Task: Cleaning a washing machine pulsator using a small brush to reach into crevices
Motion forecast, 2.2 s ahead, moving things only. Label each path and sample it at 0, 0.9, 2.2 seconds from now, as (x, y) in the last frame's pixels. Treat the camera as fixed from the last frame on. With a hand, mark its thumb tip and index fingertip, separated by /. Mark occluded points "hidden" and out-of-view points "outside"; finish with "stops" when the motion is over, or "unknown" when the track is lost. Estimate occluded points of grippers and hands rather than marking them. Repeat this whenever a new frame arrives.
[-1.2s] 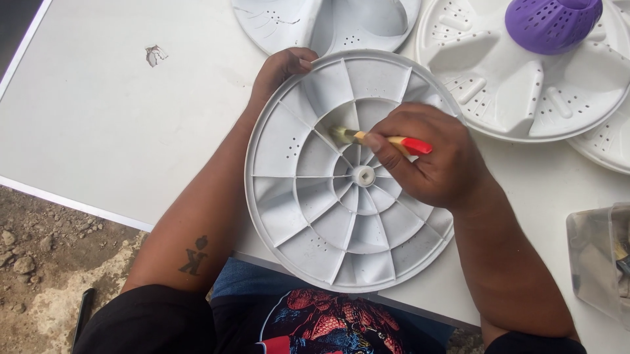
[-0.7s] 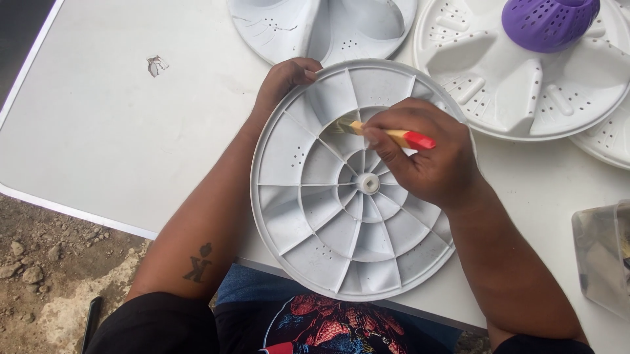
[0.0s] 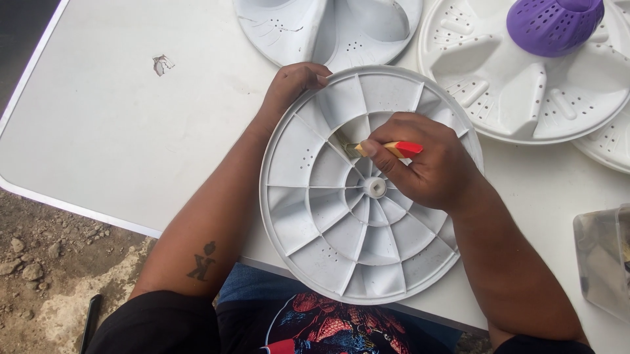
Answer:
small paintbrush with red-tipped wooden handle: (384, 149) (388, 175) (494, 212)
left hand: (314, 82)/(329, 84) (312, 83)/(329, 82) (311, 89)/(307, 87)
right hand: (374, 142)/(374, 147) (370, 188)/(365, 184) (469, 219)/(474, 223)

